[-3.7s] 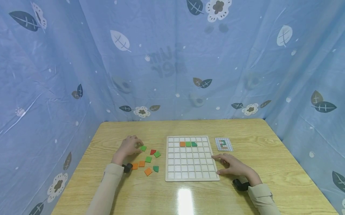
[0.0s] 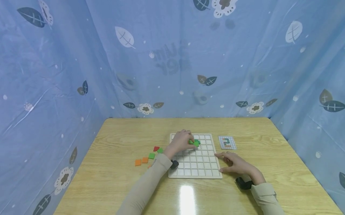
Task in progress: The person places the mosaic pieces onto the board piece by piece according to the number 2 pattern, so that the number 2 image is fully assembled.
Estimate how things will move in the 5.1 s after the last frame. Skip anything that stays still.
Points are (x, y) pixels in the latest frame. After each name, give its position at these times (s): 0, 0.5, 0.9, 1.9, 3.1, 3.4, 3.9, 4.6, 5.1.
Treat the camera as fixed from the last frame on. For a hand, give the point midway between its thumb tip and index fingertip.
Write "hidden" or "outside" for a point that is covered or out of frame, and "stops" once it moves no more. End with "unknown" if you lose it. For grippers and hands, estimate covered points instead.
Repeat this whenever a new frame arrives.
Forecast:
left hand: (197, 147) (198, 148) (198, 149) (199, 147) (195, 146) (190, 146) (180, 144) (169, 146) (167, 152)

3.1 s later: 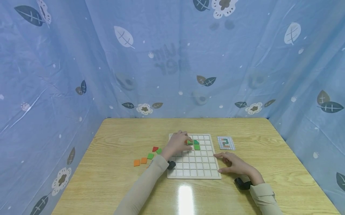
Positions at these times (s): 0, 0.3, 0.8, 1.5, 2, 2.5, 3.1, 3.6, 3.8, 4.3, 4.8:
left hand: (194, 147) (189, 146) (179, 145) (168, 147) (166, 153) (163, 158) (159, 164) stops

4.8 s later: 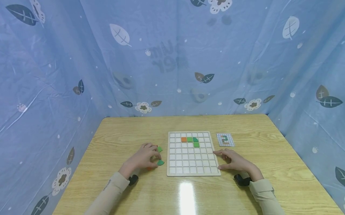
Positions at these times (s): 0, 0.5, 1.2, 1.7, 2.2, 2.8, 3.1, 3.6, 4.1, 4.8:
dark green quarter-circle tile: (161, 162) (162, 161) (174, 157) (182, 155) (189, 153) (193, 153) (195, 151) stops
left hand: (160, 164) (161, 162) (173, 159) (181, 157) (188, 155) (193, 154) (195, 153) stops

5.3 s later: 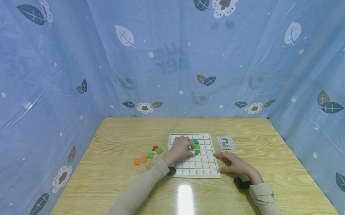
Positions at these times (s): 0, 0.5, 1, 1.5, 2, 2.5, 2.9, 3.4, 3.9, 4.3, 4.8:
light green square tile: (160, 150) (160, 150) (160, 150) (160, 150) (160, 150) (160, 150) (160, 151) (161, 151) (165, 148) (171, 149) (179, 150)
left hand: (195, 154) (187, 151) (179, 149) (170, 149) (164, 150) (160, 151) (160, 152) (161, 152) (165, 150) (171, 151) (179, 151)

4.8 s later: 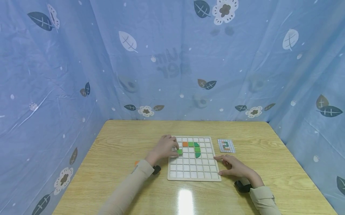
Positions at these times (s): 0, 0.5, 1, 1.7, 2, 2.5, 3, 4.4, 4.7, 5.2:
light green square tile: (180, 152) (186, 154) (188, 154) (192, 155) stops
left hand: (180, 154) (185, 155) (189, 156) (192, 156) (192, 157) (192, 157) (191, 156) (172, 152) (167, 152) (160, 152)

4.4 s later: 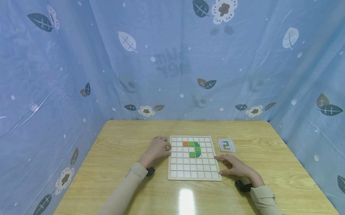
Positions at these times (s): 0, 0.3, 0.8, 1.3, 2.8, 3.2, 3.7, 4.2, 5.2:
left hand: (172, 152) (167, 152) (160, 152) (157, 151) (158, 149) (159, 149) (160, 149) (160, 149) (158, 147)

